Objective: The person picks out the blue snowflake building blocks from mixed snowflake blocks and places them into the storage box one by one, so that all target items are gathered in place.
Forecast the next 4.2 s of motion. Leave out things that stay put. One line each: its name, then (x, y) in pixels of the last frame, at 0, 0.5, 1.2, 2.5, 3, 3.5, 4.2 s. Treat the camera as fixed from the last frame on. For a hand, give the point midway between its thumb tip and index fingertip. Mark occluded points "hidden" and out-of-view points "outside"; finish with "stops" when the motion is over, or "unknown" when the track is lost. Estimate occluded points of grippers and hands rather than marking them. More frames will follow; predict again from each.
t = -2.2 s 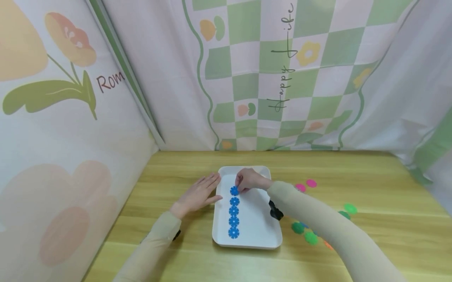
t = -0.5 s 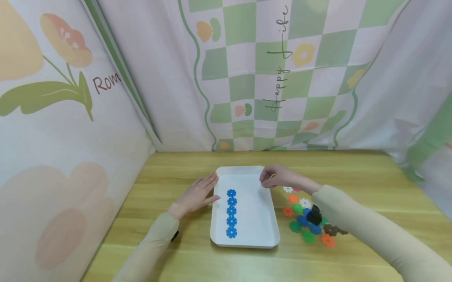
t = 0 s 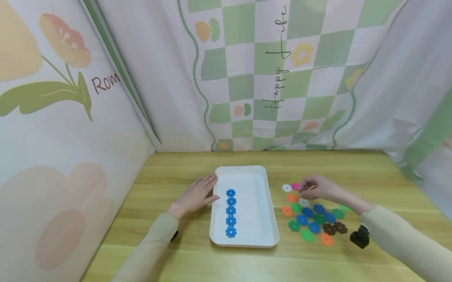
blue snowflake block: (319, 208) (319, 208) (319, 208) (302, 200) (281, 199) (260, 205) (249, 223)
right hand: (308, 194) (327, 203) (329, 210) (312, 197) (292, 196) (272, 202) (260, 218)

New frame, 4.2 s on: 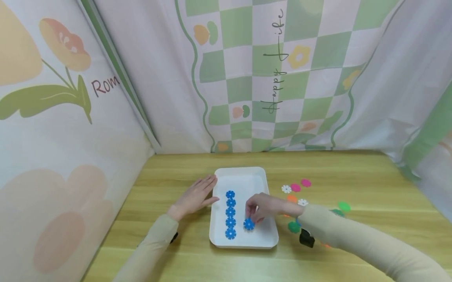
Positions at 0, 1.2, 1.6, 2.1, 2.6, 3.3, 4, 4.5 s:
blue snowflake block: (329, 219) (329, 219) (329, 219) (329, 219) (329, 218) (328, 217) (330, 218) (318, 209)
right hand: (259, 219) (273, 211) (303, 204) (334, 213) (340, 217) (338, 217) (342, 217) (328, 207)

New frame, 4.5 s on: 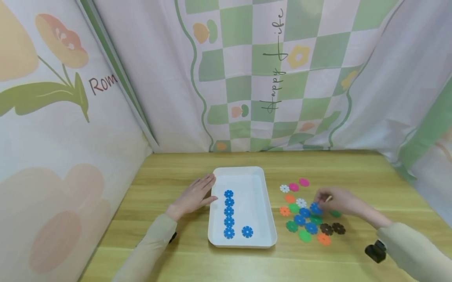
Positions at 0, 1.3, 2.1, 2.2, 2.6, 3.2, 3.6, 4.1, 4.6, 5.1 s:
blue snowflake block: (316, 208) (252, 210) (247, 219) stops
right hand: (326, 206) (262, 206) (256, 215) (256, 216) (256, 215) (274, 199) (301, 200) (318, 211) stops

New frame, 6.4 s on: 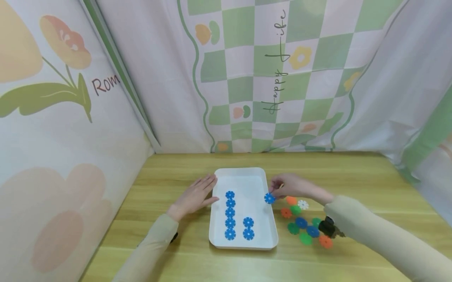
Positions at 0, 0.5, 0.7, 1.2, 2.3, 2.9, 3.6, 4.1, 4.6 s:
blue snowflake block: (270, 198) (254, 203) (251, 206) (248, 209) stops
right hand: (281, 195) (264, 198) (261, 201) (257, 205) (259, 202) (290, 196) (313, 219) stops

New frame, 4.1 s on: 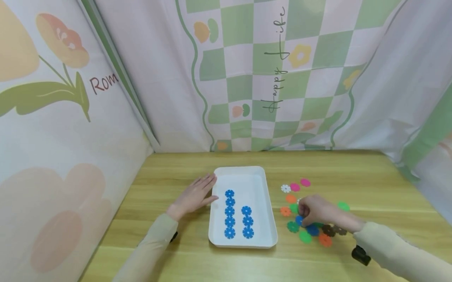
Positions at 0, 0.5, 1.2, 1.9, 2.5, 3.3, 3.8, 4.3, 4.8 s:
blue snowflake block: (300, 220) (302, 218) (286, 201) (254, 189) (246, 198) stops
right hand: (311, 222) (312, 219) (297, 198) (266, 186) (257, 194) (255, 196) (262, 193) (293, 199) (318, 222)

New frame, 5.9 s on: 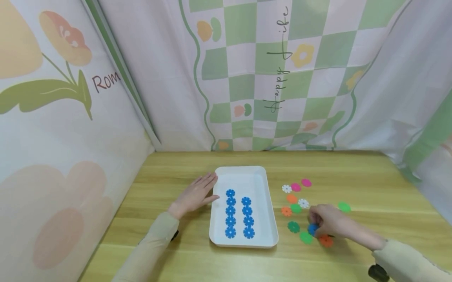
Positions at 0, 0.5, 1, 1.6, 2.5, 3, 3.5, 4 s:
blue snowflake block: (313, 230) (310, 223) (291, 199) (256, 186) (245, 191) stops
right hand: (323, 230) (321, 220) (301, 195) (269, 183) (257, 187) stops

